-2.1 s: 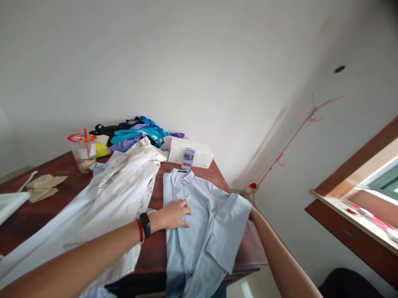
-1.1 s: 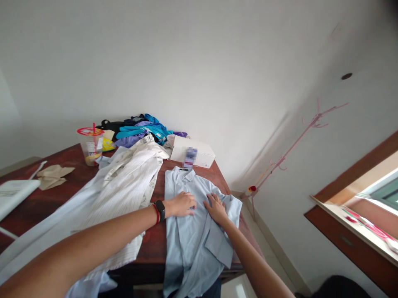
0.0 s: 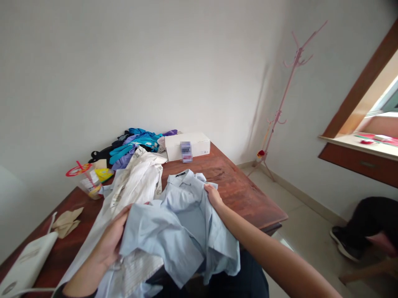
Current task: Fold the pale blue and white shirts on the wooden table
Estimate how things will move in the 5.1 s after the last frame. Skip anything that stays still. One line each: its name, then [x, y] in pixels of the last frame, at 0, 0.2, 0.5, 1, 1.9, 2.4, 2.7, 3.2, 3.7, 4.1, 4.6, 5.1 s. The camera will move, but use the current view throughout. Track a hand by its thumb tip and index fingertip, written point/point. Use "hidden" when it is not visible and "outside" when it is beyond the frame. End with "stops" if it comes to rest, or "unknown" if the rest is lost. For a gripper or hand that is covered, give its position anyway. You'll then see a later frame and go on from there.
pale blue button-up shirt: [183, 228] [183, 240] [174, 251] [158, 223] [140, 191] stops
left hand: [139, 209]/[140, 206] [163, 205]/[166, 204] [160, 212]/[161, 209] unknown
right hand: [203, 184]/[204, 190] [180, 196]/[182, 200] [167, 222]/[162, 220] [183, 193]/[178, 195] [181, 190]/[177, 186] [177, 222]/[167, 197] [178, 228]/[169, 194] [180, 217]/[170, 202] [179, 216]/[170, 203] stops

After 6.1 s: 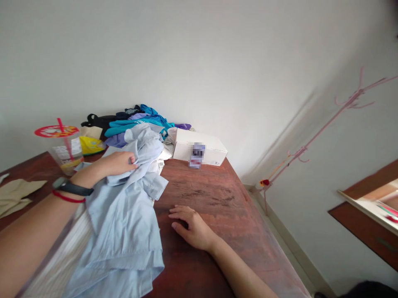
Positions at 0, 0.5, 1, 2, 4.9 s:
pale blue button-up shirt: [124, 207] [130, 216] [154, 211] [144, 235] [231, 256]
left hand: [142, 162]/[132, 164] [147, 155]/[154, 160] outside/[173, 275] [173, 191]/[172, 189] [176, 193]/[171, 198]
right hand: [173, 227]/[167, 217] [189, 200]/[181, 201] [188, 203]/[181, 197] [191, 203]/[190, 222] [269, 174]/[266, 179]

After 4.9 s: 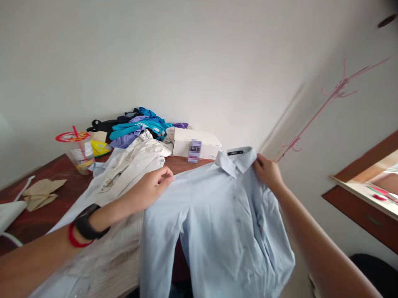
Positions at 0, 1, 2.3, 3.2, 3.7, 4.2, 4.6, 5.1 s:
pale blue button-up shirt: [221, 223] [209, 226] [203, 223] [201, 226] [205, 222] [205, 225] [204, 227] [200, 229]
left hand: [175, 179]/[171, 184] [170, 178]/[166, 180] [191, 211]/[193, 194] [176, 208]/[178, 188] [201, 248]/[209, 222] [202, 250]/[208, 223] [192, 224]/[189, 203] [204, 202]/[204, 192]
right hand: [254, 161]/[252, 165] [232, 180]/[235, 182] [226, 202]/[224, 191] [247, 204]/[244, 201] [261, 237]/[268, 242] [268, 230]/[269, 236] [268, 236]/[271, 238] [207, 200]/[203, 191]

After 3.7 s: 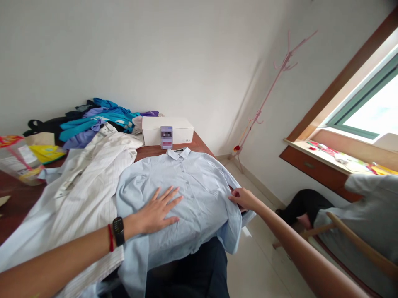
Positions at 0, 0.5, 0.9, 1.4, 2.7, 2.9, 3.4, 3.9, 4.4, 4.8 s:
left hand: [178, 219]/[184, 197] [178, 220]/[183, 198] [169, 202]/[166, 186] [179, 182]/[179, 173] [168, 176]/[166, 167] unknown
right hand: [230, 197]/[235, 199] [234, 190]/[235, 194] [234, 194]/[236, 196] [182, 180]/[177, 174] [184, 170]/[183, 163] unknown

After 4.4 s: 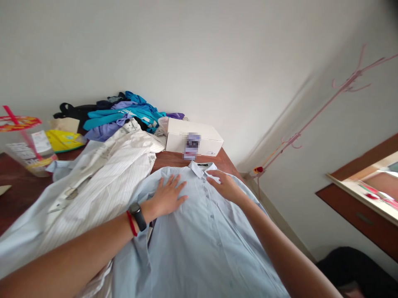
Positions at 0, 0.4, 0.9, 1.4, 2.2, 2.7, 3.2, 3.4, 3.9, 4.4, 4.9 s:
pale blue button-up shirt: [196, 236] [193, 232] [193, 227] stops
left hand: [186, 196]/[186, 183] [188, 199]/[183, 179] [185, 190]/[176, 174] [183, 188]/[175, 174] unknown
right hand: [207, 177]/[205, 172] [190, 162]/[192, 159] [193, 162]/[192, 161] [194, 163]/[191, 161] [190, 164]/[189, 162] [191, 163]/[189, 162] [180, 171]/[179, 164] [178, 173]/[180, 163] [178, 172]/[180, 162] [185, 169]/[185, 162] [182, 171]/[185, 162]

